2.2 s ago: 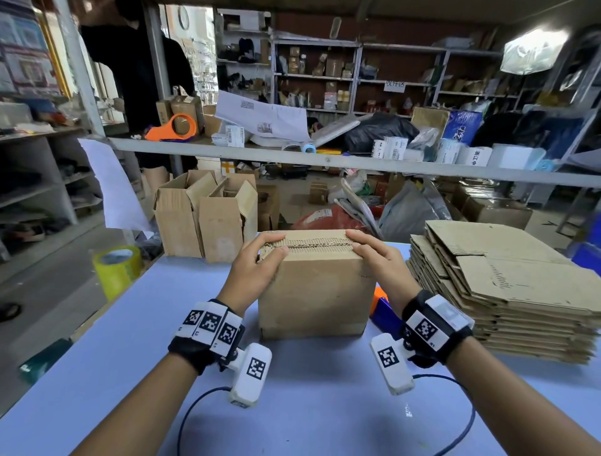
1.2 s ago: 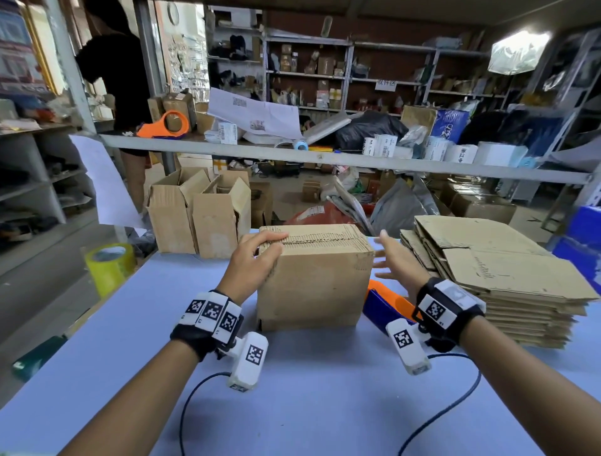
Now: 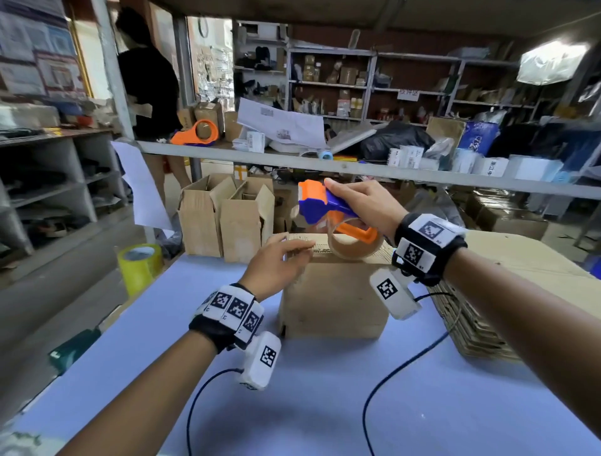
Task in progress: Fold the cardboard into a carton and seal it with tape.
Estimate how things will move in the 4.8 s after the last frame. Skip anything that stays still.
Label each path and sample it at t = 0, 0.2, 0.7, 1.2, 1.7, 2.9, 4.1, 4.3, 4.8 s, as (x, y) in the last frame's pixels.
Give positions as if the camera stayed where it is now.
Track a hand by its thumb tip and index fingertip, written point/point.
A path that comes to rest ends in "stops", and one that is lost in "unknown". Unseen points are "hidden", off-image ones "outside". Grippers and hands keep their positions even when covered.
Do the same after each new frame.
brown cardboard carton: (334, 289) (335, 288) (335, 288) (335, 288) (335, 288) (335, 288) (342, 289) (344, 287) (348, 286)
orange and blue tape dispenser: (336, 218) (330, 217) (333, 215) (349, 206) (337, 223) (321, 233) (334, 233) (354, 230) (367, 230)
left hand: (310, 251)/(315, 245) (298, 223)/(316, 233) (289, 202)/(296, 223) (272, 190)/(268, 220) (263, 223)/(268, 248) (281, 259)/(280, 270) (295, 248)/(302, 236) (296, 237)/(301, 231) (298, 237)/(300, 230)
right hand: (326, 178)/(325, 206) (318, 180)/(315, 202) (318, 178)/(323, 206) (332, 171)/(344, 196) (318, 191)/(336, 215) (299, 204)/(328, 222) (308, 208)/(337, 220) (324, 205)/(351, 217) (337, 204)/(356, 219)

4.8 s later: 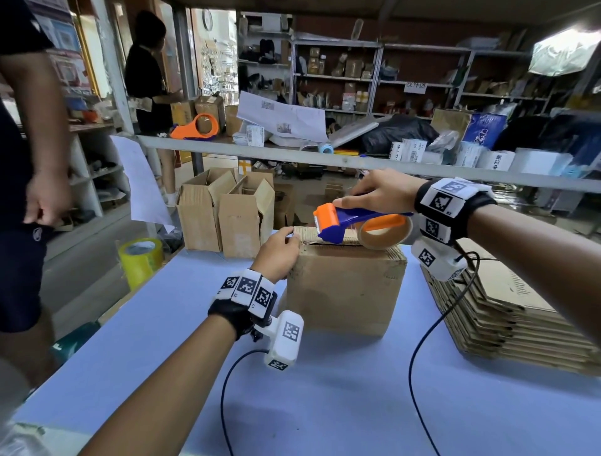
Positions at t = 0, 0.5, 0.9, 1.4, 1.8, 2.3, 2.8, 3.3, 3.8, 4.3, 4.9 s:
brown cardboard carton: (345, 282) (348, 282) (348, 282) (347, 284) (298, 289) (280, 289) (286, 292) stops
orange and blue tape dispenser: (361, 226) (389, 226) (431, 224) (452, 264) (407, 282) (405, 275) (429, 250) (426, 281) (441, 294) (390, 299) (393, 284)
left hand: (295, 232)/(297, 225) (298, 233)/(304, 227) (298, 233)/(304, 227) (297, 232)/(305, 227) (250, 232)/(263, 221) (315, 248)/(321, 233) (324, 251)/(325, 233) (327, 255)/(328, 235) (326, 254)/(329, 235) (326, 255)/(328, 235) (323, 256)/(318, 252)
right hand: (334, 199)/(353, 214) (366, 198)/(381, 215) (405, 197)/(421, 212) (425, 240)/(439, 253) (386, 252)/(396, 270) (384, 242)/(392, 264) (410, 216)/(411, 233) (416, 250)/(416, 271) (426, 265)/(428, 280) (360, 274)/(383, 288) (401, 287)/(401, 273)

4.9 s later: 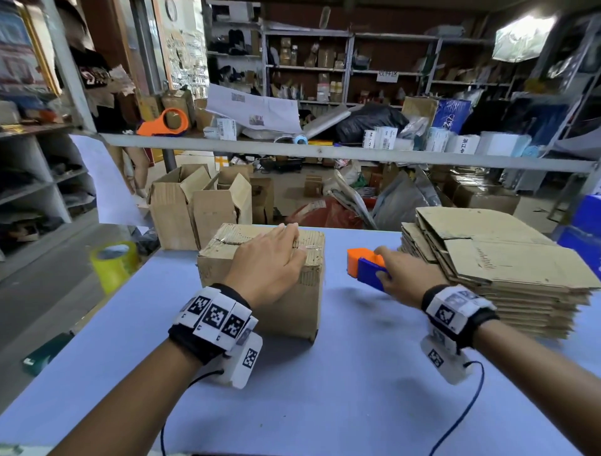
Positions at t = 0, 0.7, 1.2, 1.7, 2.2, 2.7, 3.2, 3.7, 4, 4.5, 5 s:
brown cardboard carton: (266, 284) (264, 280) (263, 284) (259, 284) (284, 279) (285, 280) (289, 257) (274, 224) (267, 214) (264, 210) (270, 206)
orange and blue tape dispenser: (372, 269) (382, 287) stops
left hand: (300, 246)/(296, 242) (246, 241)/(237, 234) (216, 237)/(223, 243) (209, 241)/(224, 239) (253, 290)/(239, 262) (312, 304)/(303, 243) (287, 266)/(284, 240) (251, 224)/(255, 203) (244, 217)/(250, 193) (266, 204)/(267, 177) (418, 227)/(411, 220)
right hand: (379, 271)/(378, 257) (284, 246)/(316, 225) (319, 242)/(296, 251) (322, 265)/(300, 274) (316, 287)/(340, 242) (337, 286)/(323, 243) (310, 291)/(318, 265) (292, 244)/(297, 241) (285, 231)/(290, 228) (281, 223)/(292, 221) (467, 225)/(482, 219)

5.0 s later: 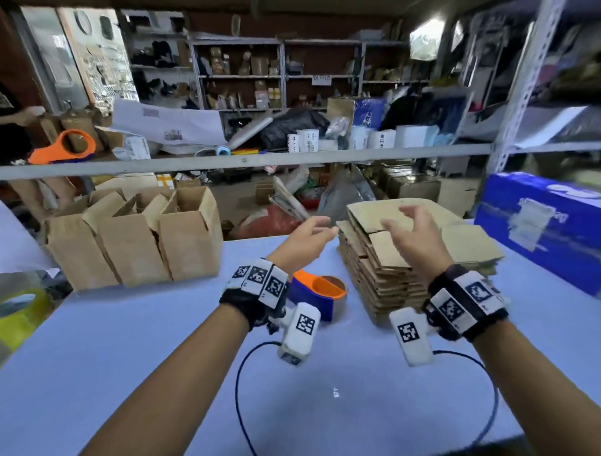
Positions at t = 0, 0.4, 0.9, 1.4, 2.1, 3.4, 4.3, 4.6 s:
orange and blue tape dispenser: (318, 293) (318, 293) (318, 293) (318, 293) (318, 293) (318, 293) (318, 293) (327, 304)
brown cardboard carton: (418, 232) (412, 233) (419, 192) (303, 176) (232, 312) (251, 320) (238, 317) (236, 319)
left hand: (337, 228)/(332, 220) (389, 249)/(384, 240) (378, 221)/(369, 196) (232, 242)/(239, 208) (133, 274)/(127, 249) (195, 326)/(187, 280) (168, 294)/(180, 271) (168, 294)/(181, 275)
right hand: (382, 219)/(397, 211) (460, 236)/(489, 235) (474, 201)/(502, 191) (357, 200)/(399, 167) (256, 238)/(256, 231) (262, 271)/(287, 234) (271, 262)/(264, 259) (302, 274)/(306, 269)

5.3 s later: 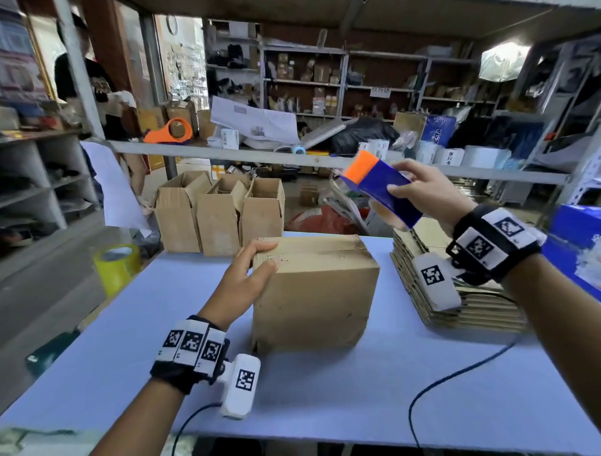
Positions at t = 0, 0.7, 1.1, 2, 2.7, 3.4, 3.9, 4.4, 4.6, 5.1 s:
orange and blue tape dispenser: (382, 191) (312, 216) (307, 216) (370, 214) (359, 226) (333, 217) (321, 224) stops
left hand: (275, 260)/(280, 248) (250, 197)/(292, 228) (263, 204)/(271, 227) (281, 246)/(264, 246) (289, 255)/(261, 246) (241, 222)/(236, 248) (237, 269)/(242, 283) (235, 269)/(242, 283) (250, 270)/(247, 290) (249, 251)/(255, 258)
right hand: (390, 187)/(384, 173) (304, 181)/(306, 207) (298, 182)/(305, 208) (352, 178)/(350, 202) (338, 187)/(336, 207) (325, 185)/(328, 209) (308, 194)/(318, 217) stops

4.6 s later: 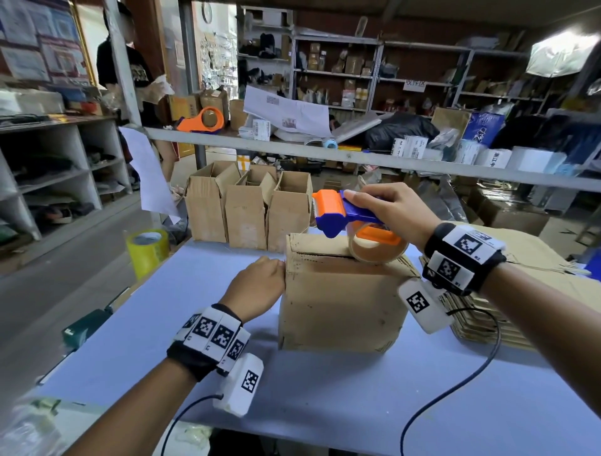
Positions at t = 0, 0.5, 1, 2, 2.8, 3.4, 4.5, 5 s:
orange and blue tape dispenser: (359, 224) (356, 223) (355, 222) (445, 265) (414, 265) (421, 272) (392, 286) (393, 291)
brown cardboard carton: (343, 294) (343, 294) (345, 294) (317, 286) (279, 282) (281, 283) (287, 283) (289, 285)
left hand: (278, 266)/(274, 286) (278, 246)/(284, 254) (300, 232)/(302, 238) (273, 229)/(275, 225) (237, 227)/(243, 223) (240, 228)/(245, 223) (245, 228)/(248, 223) (246, 228)/(251, 227)
right hand: (347, 191)/(353, 216) (345, 190)/(353, 216) (341, 190)/(353, 213) (425, 239)/(447, 259) (401, 239)/(405, 254) (411, 247)/(413, 261) (363, 259)/(385, 273) (402, 290)/(404, 283)

